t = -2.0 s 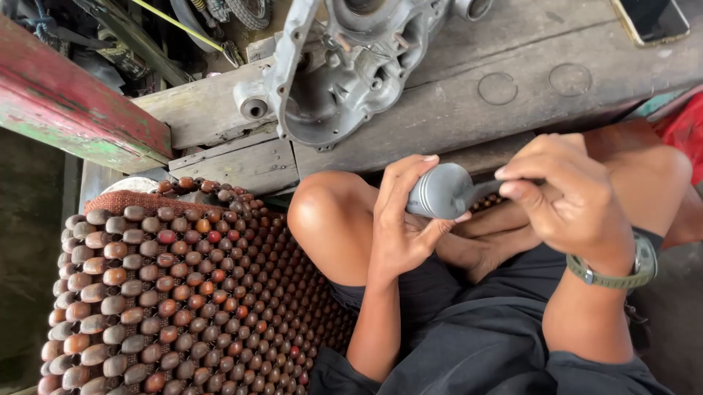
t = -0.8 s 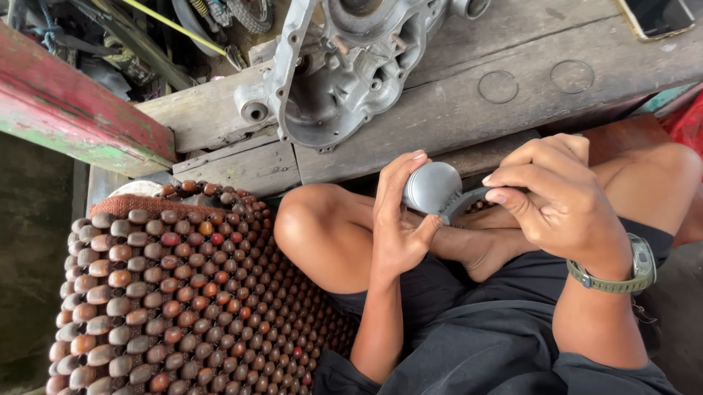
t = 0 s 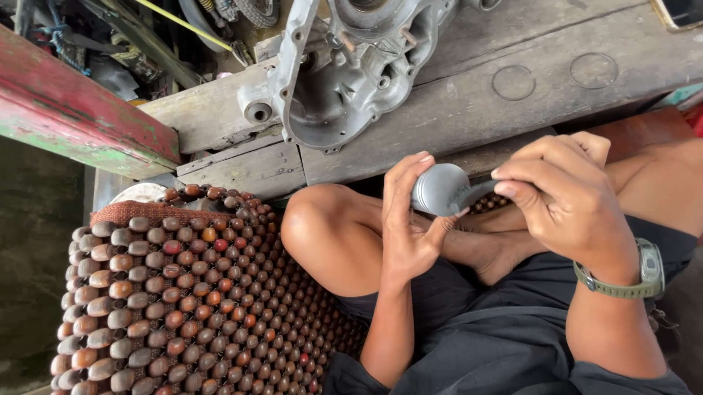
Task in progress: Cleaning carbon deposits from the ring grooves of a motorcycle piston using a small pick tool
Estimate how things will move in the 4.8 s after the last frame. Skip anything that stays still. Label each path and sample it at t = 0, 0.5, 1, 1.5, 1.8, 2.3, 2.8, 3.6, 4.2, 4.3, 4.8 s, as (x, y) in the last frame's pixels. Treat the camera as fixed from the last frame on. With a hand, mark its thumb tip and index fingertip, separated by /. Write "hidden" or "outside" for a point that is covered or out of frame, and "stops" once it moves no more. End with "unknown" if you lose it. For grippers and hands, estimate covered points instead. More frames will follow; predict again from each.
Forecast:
thin dark hacksaw blade scraper: (487, 188) (483, 191) (486, 187) (489, 190) (485, 183) (492, 177) (491, 182) (483, 186) (486, 178) (483, 184) (491, 174)
right hand: (492, 183)/(499, 184) (488, 189)/(495, 184) (491, 184)/(498, 182) (496, 185)/(499, 186) (493, 172)/(500, 175) (504, 168)/(503, 168) (506, 174)/(505, 172) (501, 178)/(496, 176) (499, 175)/(497, 169) (490, 186)/(498, 174) (509, 180)/(509, 172)

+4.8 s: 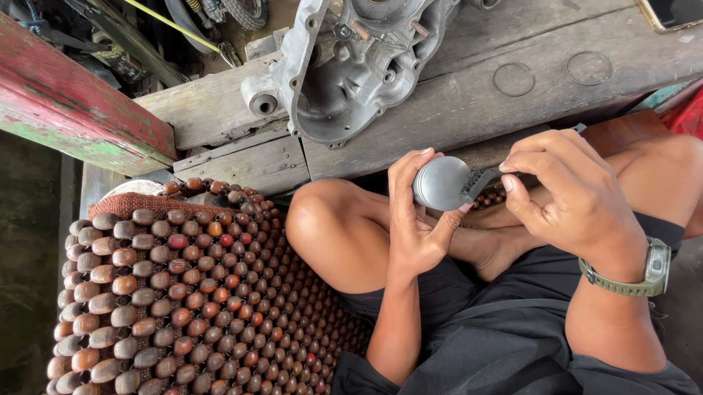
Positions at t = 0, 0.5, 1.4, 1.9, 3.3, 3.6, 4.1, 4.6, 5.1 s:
thin dark hacksaw blade scraper: (492, 172) (485, 182) (490, 176) (490, 175) (539, 148) stops
right hand: (510, 178)/(510, 169) (498, 184)/(498, 177) (507, 179)/(503, 171) (506, 175)/(504, 170) (528, 168)/(518, 157) (528, 165)/(519, 155) (525, 168)/(515, 159) (527, 172)/(516, 159) (533, 168)/(519, 160)

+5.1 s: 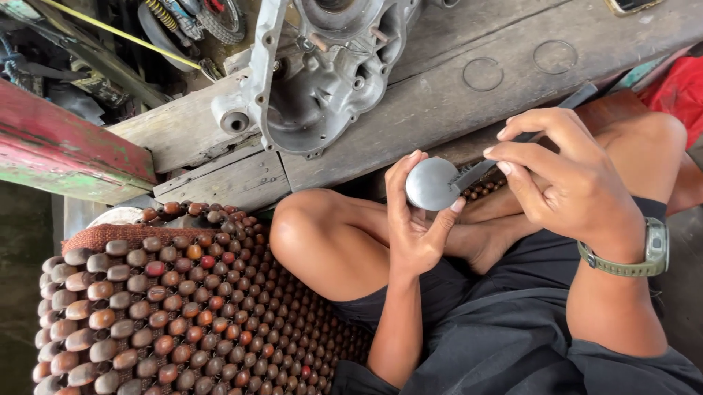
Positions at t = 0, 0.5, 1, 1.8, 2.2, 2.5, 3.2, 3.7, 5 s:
grey metal piston: (433, 183) (435, 182) (435, 185) (482, 190) (530, 159) (524, 140) (541, 108) (575, 78) (552, 72)
thin dark hacksaw blade scraper: (512, 146) (512, 149) (516, 149) (556, 155) (629, 128) (623, 120) (634, 88) (670, 60) (641, 52)
left hand: (462, 203)/(419, 154) (462, 204)/(421, 154) (462, 206)/(421, 156) (510, 211)/(474, 156) (558, 189)/(513, 125) (557, 171)/(515, 112) (569, 139)/(534, 85) (602, 112)/(568, 57) (579, 99)/(540, 51)
right hand: (507, 162)/(493, 156) (504, 169)/(489, 165) (508, 167)/(493, 161) (567, 171)/(553, 156) (627, 160)/(618, 142) (622, 136)/(613, 122) (640, 93)/(623, 89) (672, 63)/(656, 58) (641, 54)/(630, 48)

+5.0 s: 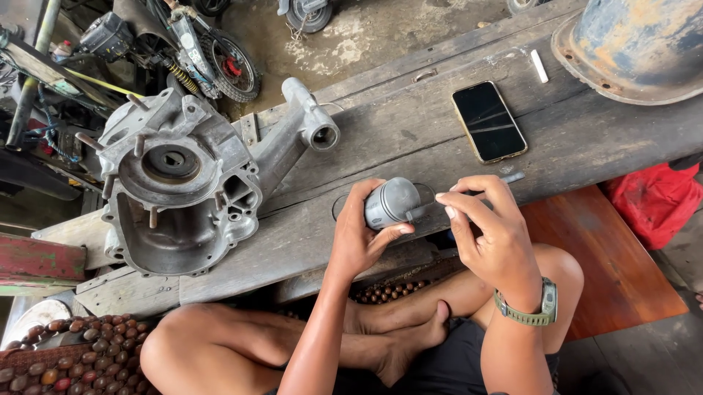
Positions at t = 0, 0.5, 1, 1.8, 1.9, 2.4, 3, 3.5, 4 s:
left hand: (415, 231)/(384, 184) (417, 244)/(386, 195) (416, 237)/(383, 191) (417, 240)/(386, 192) (415, 239)/(386, 182) (417, 241)/(396, 185) stops
right hand: (452, 203)/(436, 199) (458, 204)/(444, 202) (455, 205)/(441, 202) (448, 207)/(439, 203) (441, 215)/(432, 211) (443, 216)/(434, 215) (447, 211)/(437, 211) stops

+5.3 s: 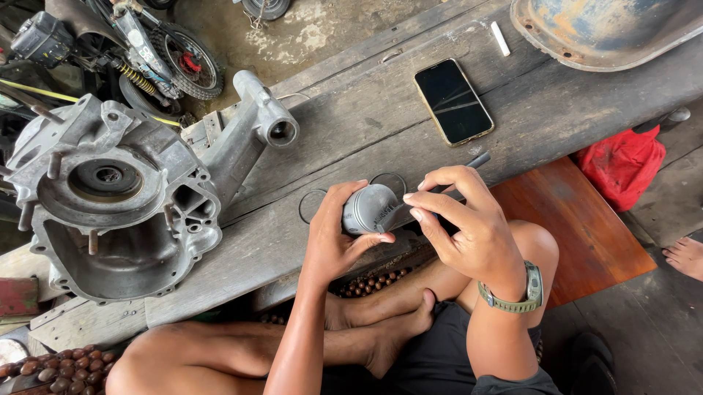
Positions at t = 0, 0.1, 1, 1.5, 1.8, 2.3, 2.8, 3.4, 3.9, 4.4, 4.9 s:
right hand: (415, 205)/(405, 205) (415, 205)/(405, 205) (416, 205)/(404, 205) (419, 197)/(409, 198) (413, 203)/(401, 202) (418, 198)/(406, 198) (409, 207)/(397, 206) (420, 196)/(408, 194) (407, 206)/(395, 205) (411, 203)/(402, 199) (415, 195)/(403, 191)

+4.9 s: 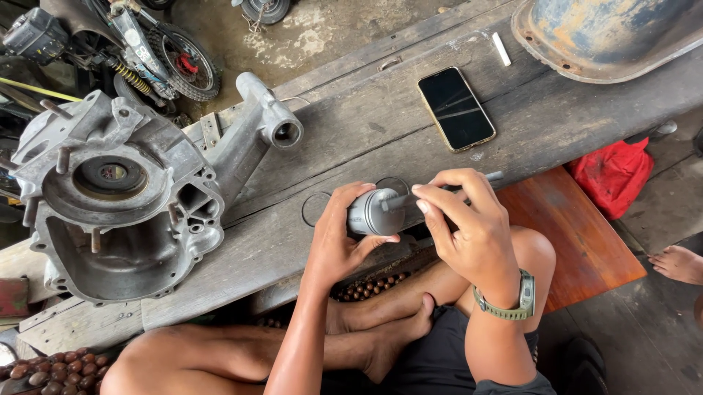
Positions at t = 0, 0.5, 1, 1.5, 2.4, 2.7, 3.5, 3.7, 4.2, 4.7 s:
thin dark hacksaw blade scraper: (431, 193) (426, 201) (428, 199) (425, 199) (419, 208) (423, 199) (422, 198) (431, 190) (428, 198) (415, 204)
left hand: (398, 238)/(370, 188) (392, 228)/(358, 185) (386, 226)/(358, 187) (386, 227)/(364, 190) (388, 232)/(369, 191) (389, 227)/(370, 185) (390, 223)/(372, 183) stops
right hand: (423, 197)/(411, 193) (418, 205)/(404, 201) (421, 202)/(409, 197) (419, 202)/(407, 196) (416, 215)/(405, 207) (422, 200)/(409, 193) (420, 203)/(406, 198) (430, 194)/(417, 186) (422, 200)/(408, 194) (413, 207)/(399, 201)

